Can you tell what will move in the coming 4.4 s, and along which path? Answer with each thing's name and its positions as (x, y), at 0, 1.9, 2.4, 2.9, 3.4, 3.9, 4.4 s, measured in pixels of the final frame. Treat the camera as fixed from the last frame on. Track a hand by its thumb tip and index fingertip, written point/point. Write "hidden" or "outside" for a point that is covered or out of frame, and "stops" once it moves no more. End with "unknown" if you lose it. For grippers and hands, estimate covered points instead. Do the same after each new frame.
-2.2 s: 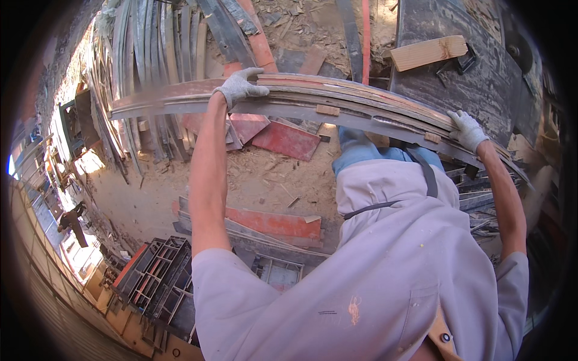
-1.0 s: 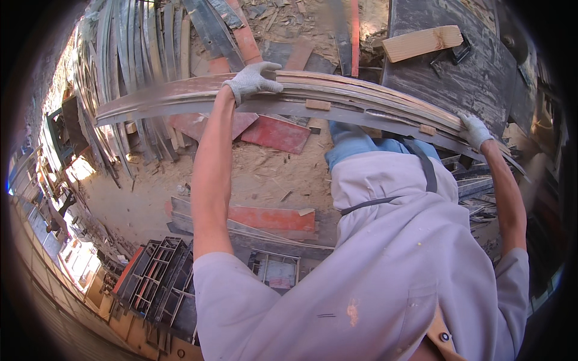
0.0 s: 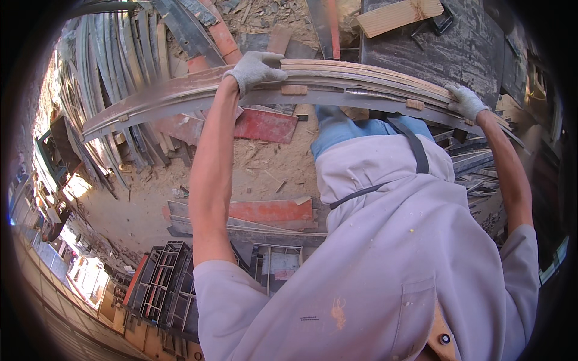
bundle of long wooden strips: (312, 80) (449, 99) (462, 107) (460, 102) (461, 96) stops
dark metal sliding saw table: (435, 47) (435, 47) (439, 32) (442, 27) (452, 22) (456, 24) (461, 27)
left hand: (285, 77)/(282, 59) (420, 118)/(437, 80) (416, 110)/(436, 81) (412, 104)/(434, 76) (410, 96)/(435, 72) (410, 95)/(435, 71) (407, 93)/(432, 66)
right hand: (452, 106)/(446, 86) (428, 103)/(429, 88) (494, 143)/(507, 132) (500, 128)/(503, 125) (499, 125)/(507, 124) stops

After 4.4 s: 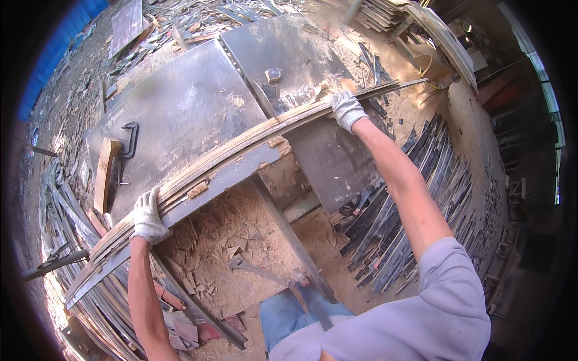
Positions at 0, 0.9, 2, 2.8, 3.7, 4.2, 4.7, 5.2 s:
bundle of long wooden strips: (217, 162) (213, 166) (186, 179) (219, 316) (211, 334) (240, 318) (235, 320) (257, 318)
short grey wooden strip offcuts: hidden hidden (366, 132) (274, 246) (206, 311) (204, 273) (215, 292) (215, 292)
dark metal sliding saw table: (181, 117) (179, 118) (174, 117) (209, 207) (233, 225) stops
left hand: (169, 229)/(156, 187) (169, 231)/(156, 190) (167, 223)/(154, 181) (240, 316)/(226, 294) (268, 322)/(253, 306) (264, 330)/(253, 311) (261, 327)/(245, 309) (260, 330)/(244, 313)
right hand: (329, 115)/(334, 101) (330, 117)/(334, 103) (352, 137)/(353, 127) (246, 271)/(242, 262) (183, 332)/(186, 325) (178, 322)/(178, 316) (344, 234)/(342, 226) (340, 237)/(334, 235)

